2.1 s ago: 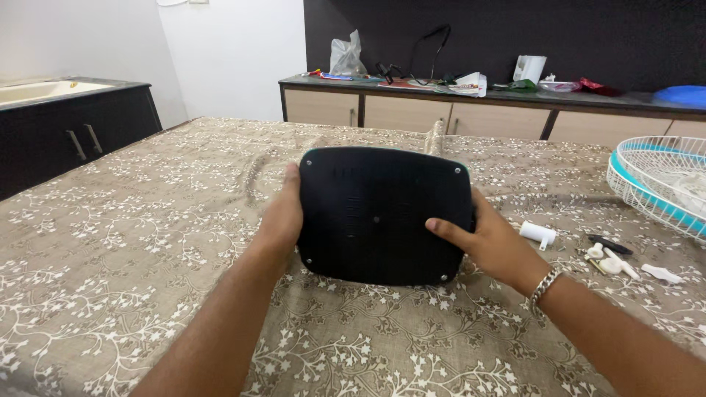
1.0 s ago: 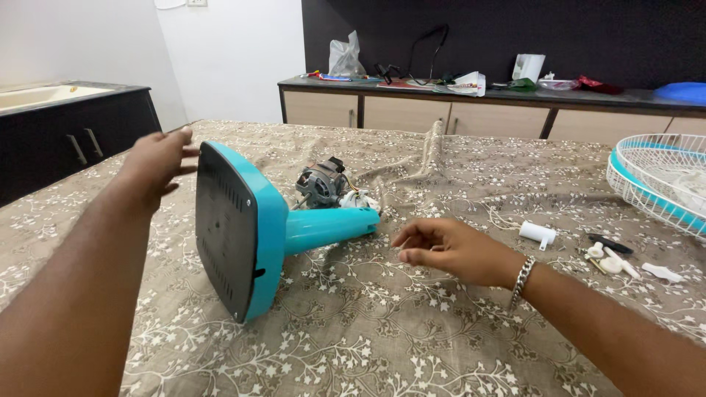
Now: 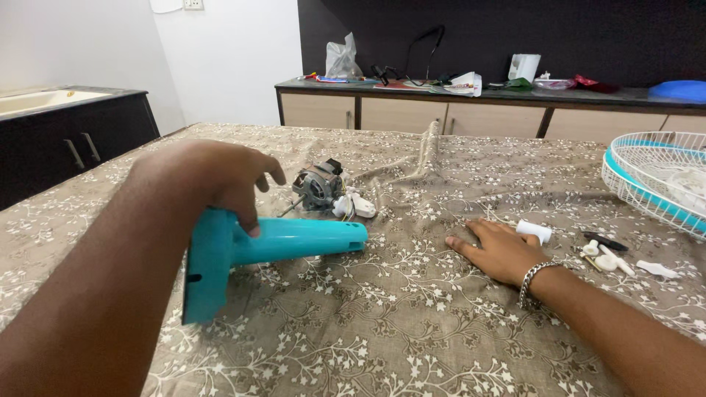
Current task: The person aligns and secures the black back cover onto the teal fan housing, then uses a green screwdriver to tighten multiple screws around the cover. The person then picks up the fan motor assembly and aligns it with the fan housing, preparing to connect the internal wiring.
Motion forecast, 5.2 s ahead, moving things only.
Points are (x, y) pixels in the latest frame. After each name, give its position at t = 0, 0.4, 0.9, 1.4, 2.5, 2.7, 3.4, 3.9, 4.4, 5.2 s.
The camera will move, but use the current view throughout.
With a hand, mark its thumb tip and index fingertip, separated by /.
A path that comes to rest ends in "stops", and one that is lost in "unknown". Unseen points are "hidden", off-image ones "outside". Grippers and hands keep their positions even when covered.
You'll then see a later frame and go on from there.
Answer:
teal fan base with neck and black bottom cover: (226, 243) (220, 232) (220, 232) (220, 232) (220, 232) (220, 232) (220, 232) (229, 240) (222, 218) (230, 225)
grey fan motor assembly with white bracket: (321, 186) (321, 186) (321, 180) (321, 178) (388, 186) (413, 195) (440, 227) stops
left hand: (258, 235)/(278, 175) (345, 185)/(311, 150) (356, 203)/(328, 183) (334, 197)/(328, 192) (365, 206)/(364, 186) (381, 218)/(386, 193) (392, 244)/(413, 229) (354, 282)/(357, 228) (296, 280)/(334, 237) (312, 290)/(342, 237)
right hand: (451, 244)/(470, 225) (440, 248)/(457, 238) (439, 250)/(452, 249) (439, 248)/(452, 251) (435, 228)/(463, 198) (438, 218)/(461, 184) (451, 245)/(465, 225) (448, 245)/(471, 221) (427, 245)/(432, 185) (424, 249)/(434, 192)

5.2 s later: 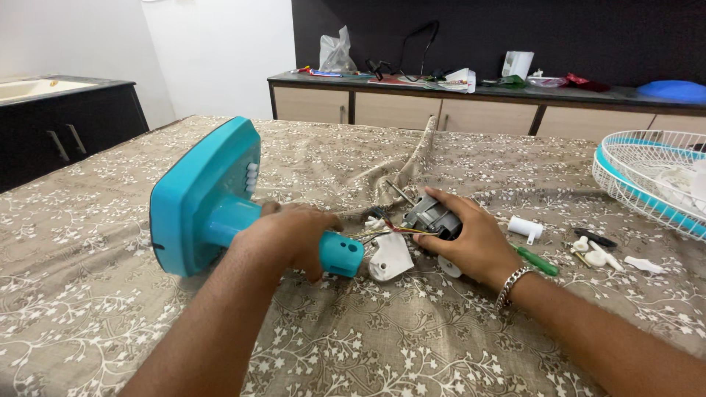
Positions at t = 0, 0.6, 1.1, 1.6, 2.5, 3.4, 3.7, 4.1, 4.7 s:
teal fan base with neck and black bottom cover: (224, 215) (221, 212) (228, 218) (227, 221) (246, 201) (237, 192) (237, 195) stops
grey fan motor assembly with white bracket: (432, 222) (436, 222) (434, 222) (431, 223) (424, 228) (413, 230) (411, 230) (410, 220) (416, 218)
left hand: (307, 284)/(337, 231) (322, 271)/(335, 218) (329, 269)/(353, 212) (335, 271)/(357, 218) (354, 275)/(367, 223) (332, 271)/(362, 218) (347, 272)/(367, 215) (360, 279)/(367, 215) (337, 262)/(351, 209)
right hand: (418, 242)/(428, 186) (420, 231)/(440, 193) (417, 236)/(437, 194) (411, 234)/(432, 193) (409, 240)/(421, 199) (390, 253)/(396, 221) (393, 239)/(394, 221) (396, 270)/(398, 257) (377, 262)/(392, 239)

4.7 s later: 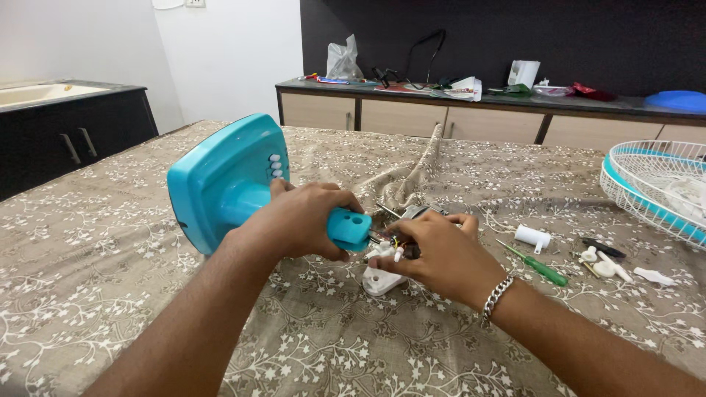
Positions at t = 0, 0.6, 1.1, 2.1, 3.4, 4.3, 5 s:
teal fan base with neck and black bottom cover: (237, 200) (210, 228) (220, 233) (203, 230) (209, 228) (225, 232) (215, 230)
grey fan motor assembly with white bracket: (419, 224) (412, 225) (418, 235) (439, 217) (441, 210) (437, 213) (450, 200)
left hand: (340, 267)/(355, 213) (352, 276)/(353, 222) (348, 325)/(364, 253) (362, 253)/(344, 195) (354, 232)/(355, 225) (327, 247)/(332, 267) (336, 192)/(346, 195)
right hand: (380, 268)/(396, 244) (396, 288)/(387, 251) (419, 280)/(394, 220) (437, 218)/(447, 190) (432, 207)/(455, 186) (427, 219)/(450, 188) (441, 200)/(468, 173)

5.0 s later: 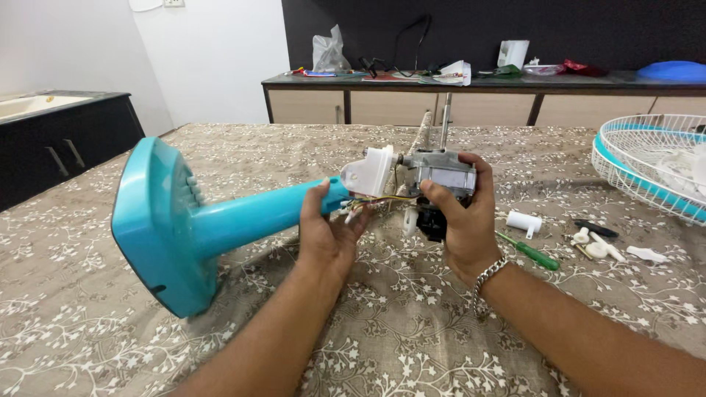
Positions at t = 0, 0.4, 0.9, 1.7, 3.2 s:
teal fan base with neck and black bottom cover: (199, 229) (195, 219) (205, 207) stops
grey fan motor assembly with white bracket: (440, 184) (446, 179) (437, 192) (440, 196) (425, 204)
left hand: (323, 183)/(335, 185) (323, 185)/(320, 175) (330, 186)/(329, 169) (327, 190)/(326, 171) (328, 187)/(347, 178)
right hand: (430, 185)/(458, 155) (436, 177)/(464, 148) (423, 195)/(450, 167) (424, 201)/(450, 169) (410, 216)/(435, 179)

